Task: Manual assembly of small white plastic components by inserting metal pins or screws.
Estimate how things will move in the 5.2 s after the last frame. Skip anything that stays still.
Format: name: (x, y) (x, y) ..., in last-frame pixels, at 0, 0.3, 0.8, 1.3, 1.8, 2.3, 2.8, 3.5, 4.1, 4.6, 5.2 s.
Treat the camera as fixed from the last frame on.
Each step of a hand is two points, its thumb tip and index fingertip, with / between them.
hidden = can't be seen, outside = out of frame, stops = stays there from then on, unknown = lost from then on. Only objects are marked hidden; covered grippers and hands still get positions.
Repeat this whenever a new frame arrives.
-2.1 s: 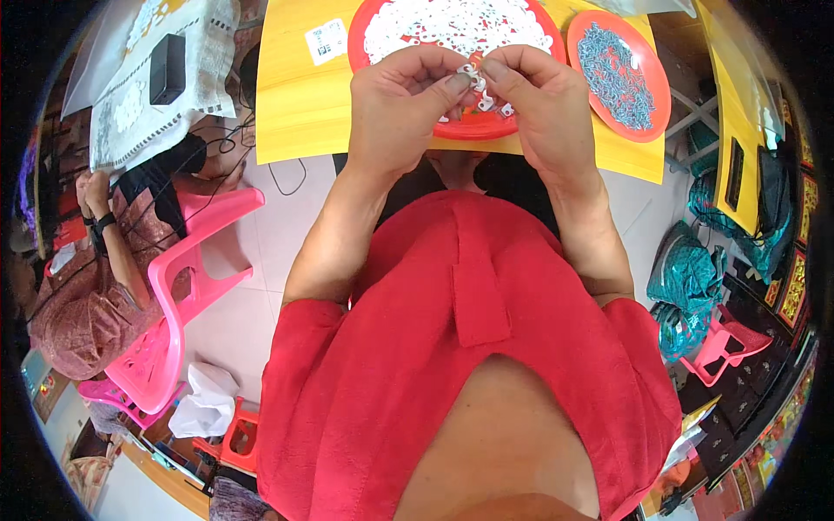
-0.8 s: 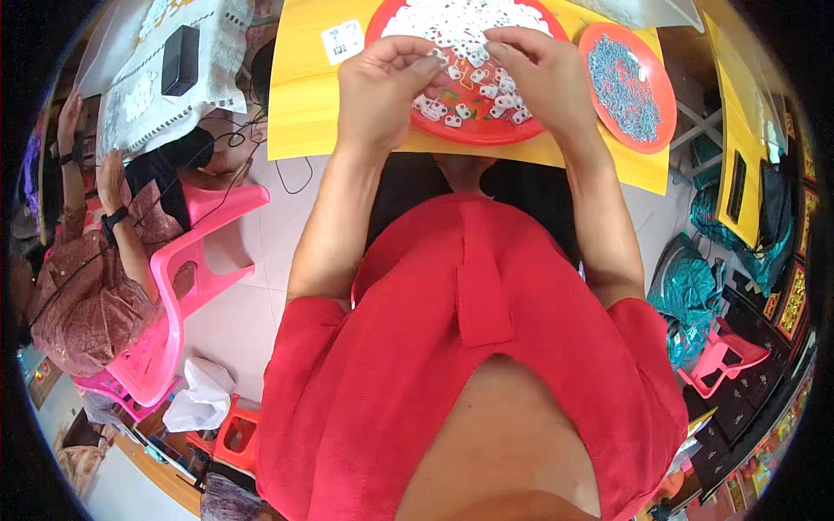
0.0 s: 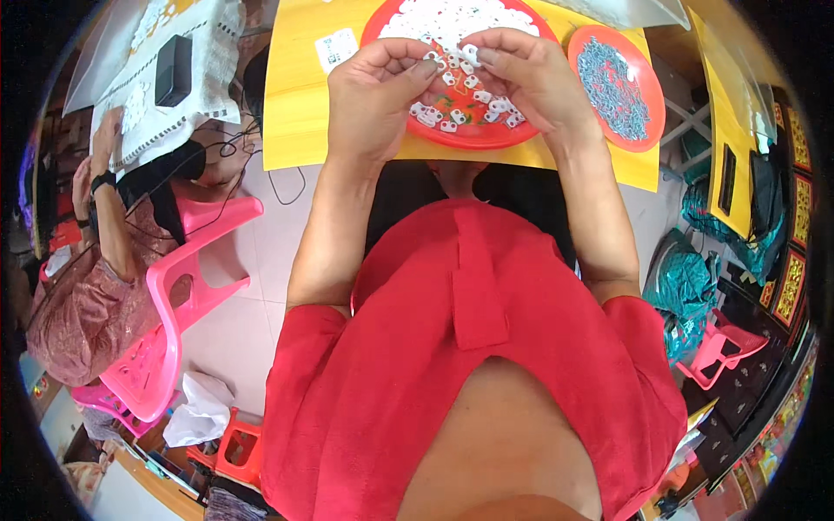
small white plastic piece: (435, 60) (461, 75) (481, 90) (480, 101) (486, 94) (486, 92) (488, 95) (492, 105) (488, 90) (518, 46) hidden
small white plastic piece: (470, 55) (491, 64) (492, 75) (488, 97) (513, 82) (507, 83) (501, 90) (499, 104) (498, 86) (525, 43) hidden
left hand: (435, 65)/(435, 52) (460, 80)/(462, 65) (479, 93)/(483, 80) (478, 102)/(483, 88) (483, 99)/(487, 85) (485, 96)/(486, 82) (490, 102)/(490, 82) (499, 111)/(508, 91) (494, 106)/(501, 66) (467, 86)/(468, 48) (440, 80)/(445, 65)
right hand: (484, 53)/(469, 45) (508, 66)/(492, 51) (508, 75)/(492, 64) (504, 90)/(487, 81) (531, 91)/(516, 70) (518, 95)/(511, 76) (514, 96)/(508, 83) (512, 103)/(505, 97) (516, 91)/(501, 78) (553, 49)/(547, 36) (642, 27)/(646, 18)

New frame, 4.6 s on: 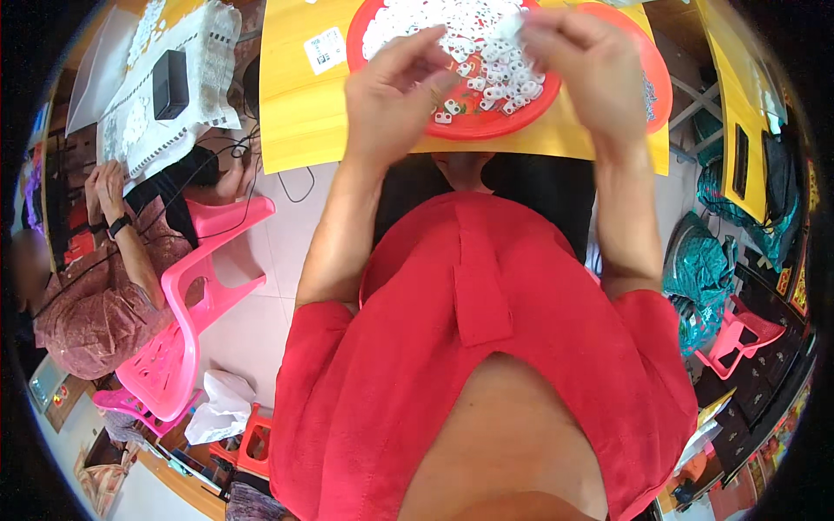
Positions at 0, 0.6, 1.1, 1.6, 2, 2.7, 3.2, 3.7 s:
small white plastic piece: hidden hidden hidden hidden (426, 100) (418, 125) (428, 111) (459, 73)
left hand: (459, 74)/(456, 35) (435, 69)/(438, 54) (439, 68)/(438, 62) (427, 81)/(436, 75) (413, 96)/(425, 90) (408, 120)/(423, 120) (414, 107)/(429, 105) (444, 65)/(462, 61)
right hand: (545, 30)/(538, 17) (641, 3)/outside (639, 101)/(642, 91) (620, 92)/(620, 82) (640, 77)/(641, 69) (642, 74)/(639, 69) (631, 81)/(634, 71) (615, 77)/(620, 77)

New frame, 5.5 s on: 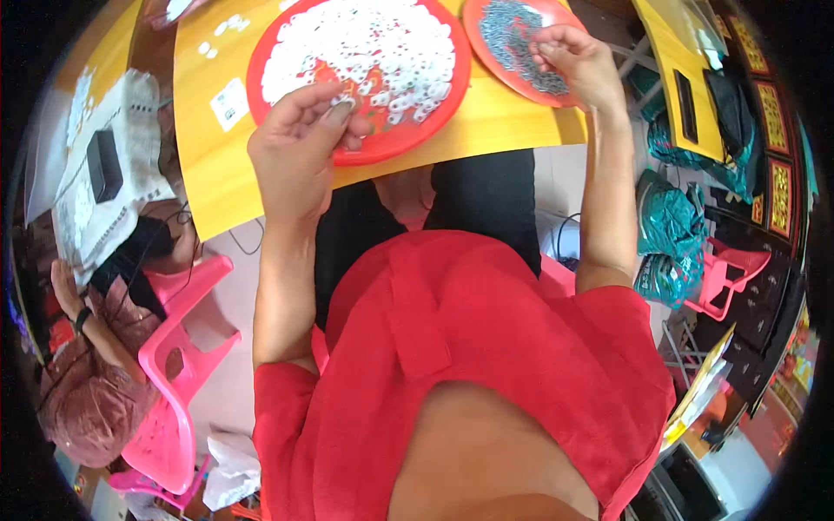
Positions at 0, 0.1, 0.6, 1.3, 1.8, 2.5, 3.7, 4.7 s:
small white plastic piece: (344, 100) (343, 100) (345, 101) (349, 103) (375, 103) (359, 95) stops
right hand: (547, 45)/(540, 39) (545, 46)/(538, 40) (548, 48)/(540, 41) (552, 49)/(553, 50) (431, 67)/(422, 68) (389, 81)/(377, 78) (370, 92)/(367, 93) (375, 86)/(369, 86)

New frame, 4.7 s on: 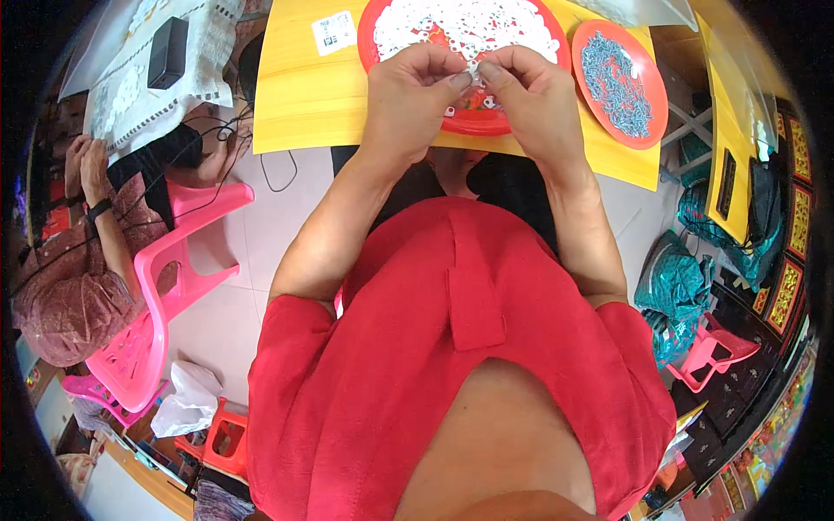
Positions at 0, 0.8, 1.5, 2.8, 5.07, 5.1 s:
small white plastic piece: (472, 70) (469, 77) (384, 30) (462, 68) (484, 81) (483, 82)
small white plastic piece: hidden hidden hidden (495, 58) (490, 73) (490, 75)
left hand: (470, 76)/(468, 66) (471, 79)/(468, 71) (386, 33)/(384, 26) (458, 69)/(461, 59) (486, 83)/(496, 55) (488, 86)/(499, 57)
right hand: (489, 69)/(481, 68) (479, 74)/(474, 76) (446, 29)/(439, 26) (508, 64)/(495, 43) (504, 80)/(501, 67) (504, 81)/(501, 68)

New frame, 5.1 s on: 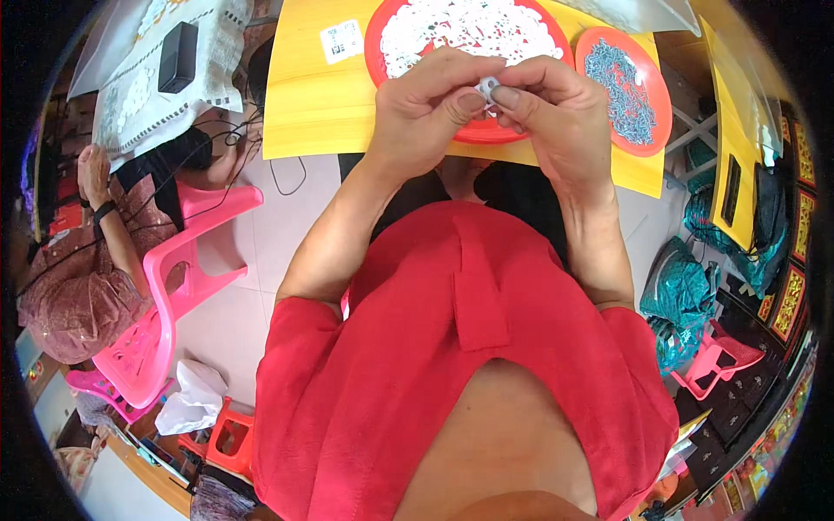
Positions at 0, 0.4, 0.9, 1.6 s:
small white plastic piece: (485, 92) (481, 100) (472, 83) (478, 73)
small white plastic piece: (491, 85) (489, 96) (480, 78) (486, 68)
left hand: (489, 96)/(500, 67) (485, 110)/(499, 77) (464, 78)/(485, 58) (469, 79)/(475, 48)
right hand: (505, 91)/(502, 78) (498, 102)/(498, 90) (498, 84)/(488, 69) (504, 73)/(492, 59)

